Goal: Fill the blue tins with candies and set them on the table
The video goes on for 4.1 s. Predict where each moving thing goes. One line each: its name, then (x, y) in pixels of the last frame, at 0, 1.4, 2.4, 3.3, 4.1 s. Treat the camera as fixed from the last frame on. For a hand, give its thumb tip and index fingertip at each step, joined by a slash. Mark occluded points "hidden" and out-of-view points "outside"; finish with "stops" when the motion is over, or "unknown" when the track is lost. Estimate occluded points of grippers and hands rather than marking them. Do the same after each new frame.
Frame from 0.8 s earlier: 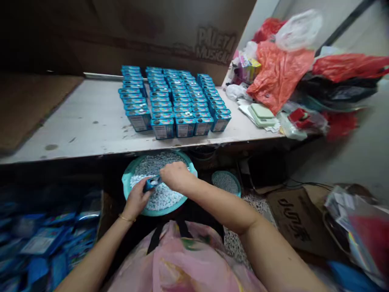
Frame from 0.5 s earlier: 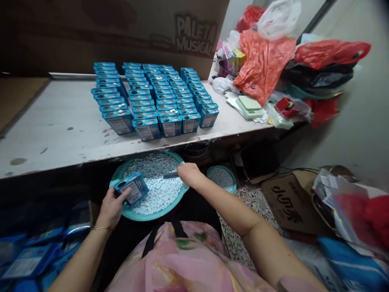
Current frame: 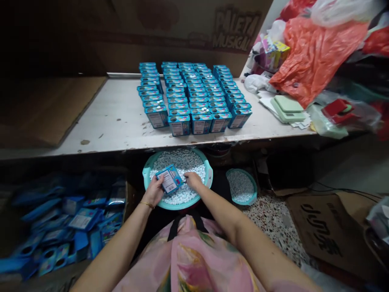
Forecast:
metal scoop: (185, 179) (191, 171) (177, 174) hidden (177, 176)
blue candy tin: (170, 180) (160, 179) (160, 181) (167, 179) (164, 181)
left hand: (164, 176)/(164, 174) (159, 180)/(155, 173) (165, 185)/(162, 175) (162, 178)/(161, 176) (168, 184)/(165, 175)
right hand: (188, 178)/(184, 178) (204, 168)/(201, 170) (191, 168)/(183, 170) unknown

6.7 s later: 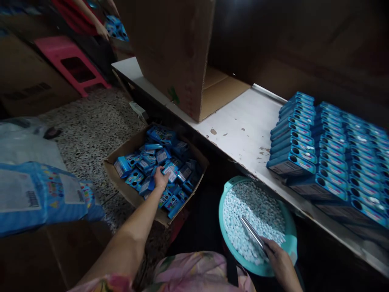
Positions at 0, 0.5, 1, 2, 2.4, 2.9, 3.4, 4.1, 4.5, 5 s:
metal scoop: (254, 234) (255, 225) (261, 226) (282, 229) (287, 228) (252, 216) (278, 220) (285, 226) (255, 222) (265, 215)
blue candy tin: (170, 171) (208, 221) (242, 216) (254, 212) (256, 207) (253, 217) (255, 207) (255, 208) (246, 208) (244, 205)
left hand: (170, 173)/(164, 167) (205, 217)/(201, 201) (241, 210)/(237, 198) (253, 216)/(257, 206) (254, 214)/(252, 200) (255, 212)/(248, 200) (251, 212)/(250, 198) (253, 215)/(253, 202) (249, 208)/(240, 195) (244, 210)/(239, 194)
right hand: (265, 246)/(260, 239) (266, 234)/(256, 224) unknown

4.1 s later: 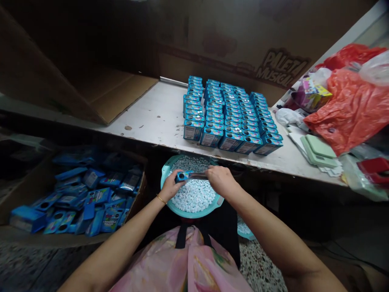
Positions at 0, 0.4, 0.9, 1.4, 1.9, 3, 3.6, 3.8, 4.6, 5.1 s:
metal scoop: (198, 175) (198, 188) (197, 178) (194, 182) (201, 187) (195, 179) (204, 175) (204, 189) (201, 184) (202, 181)
blue candy tin: (183, 176) (181, 181) (171, 178) (184, 182) (179, 183) (183, 181) (183, 183) (180, 182) (183, 183) (179, 182)
left hand: (185, 182)/(183, 173) (182, 179)/(177, 174) (173, 182)/(168, 173) (185, 187)/(186, 177) (180, 181)/(175, 175) (185, 186)/(185, 177) (182, 188)/(182, 178) (178, 187)/(177, 177) (182, 189)/(182, 178) (182, 187)/(179, 177)
right hand: (212, 176)/(210, 179) (203, 187)/(199, 186) (209, 182)/(203, 180) (206, 181)/(203, 183) (211, 187)/(207, 187) (210, 179)/(206, 182) (218, 178)/(213, 180) (215, 186)/(211, 188) (217, 186)/(209, 187) (219, 184)/(210, 181)

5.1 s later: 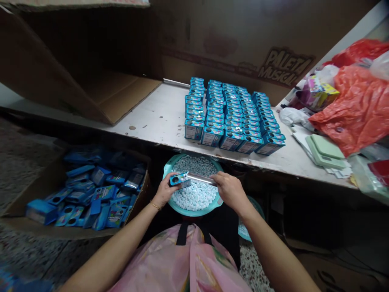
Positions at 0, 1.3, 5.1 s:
metal scoop: (201, 178) (207, 167) (202, 198)
blue candy tin: (180, 180) (190, 133) (195, 131)
left hand: (183, 185)/(179, 175) (191, 138)/(184, 116) (154, 266)/(159, 237)
right hand: (218, 182)/(209, 179) (221, 170)/(213, 169) (208, 201)/(207, 204)

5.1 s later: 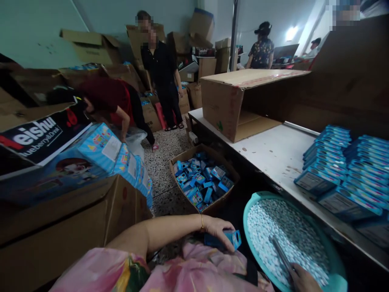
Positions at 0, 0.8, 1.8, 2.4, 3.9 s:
metal scoop: (282, 255) (283, 249) (288, 236) (304, 235) (305, 237)
blue candy tin: (224, 239) (253, 241) (276, 215) (277, 218) (276, 212)
left hand: (230, 253)/(235, 237) (255, 229)/(259, 228) (278, 212)/(274, 206) (275, 223)/(281, 214) (276, 217)/(275, 206)
right hand: (292, 269)/(287, 271) (297, 270)/(289, 265) (294, 242)/(287, 238) (332, 257)/(317, 249) (334, 261)/(317, 247)

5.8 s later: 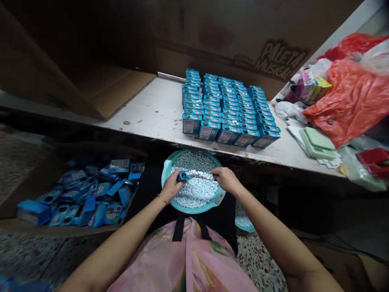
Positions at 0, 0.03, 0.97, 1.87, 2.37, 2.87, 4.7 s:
metal scoop: (201, 174) (200, 175) (206, 182) (199, 174) (193, 175) (213, 167) (195, 185)
blue candy tin: (183, 176) (183, 176) (177, 179) (179, 176) (183, 178) (170, 128) (168, 116)
left hand: (186, 181)/(184, 172) (186, 181)/(185, 172) (178, 175)/(173, 171) (181, 180)/(178, 171) (184, 184)/(183, 173) (170, 132)/(167, 124) (149, 183)/(144, 173)
right hand: (215, 176)/(208, 174) (214, 176)/(207, 175) (215, 181)/(212, 183) (212, 176)/(204, 175) (207, 173)/(204, 176) (225, 172)/(219, 172) (200, 183)/(196, 182)

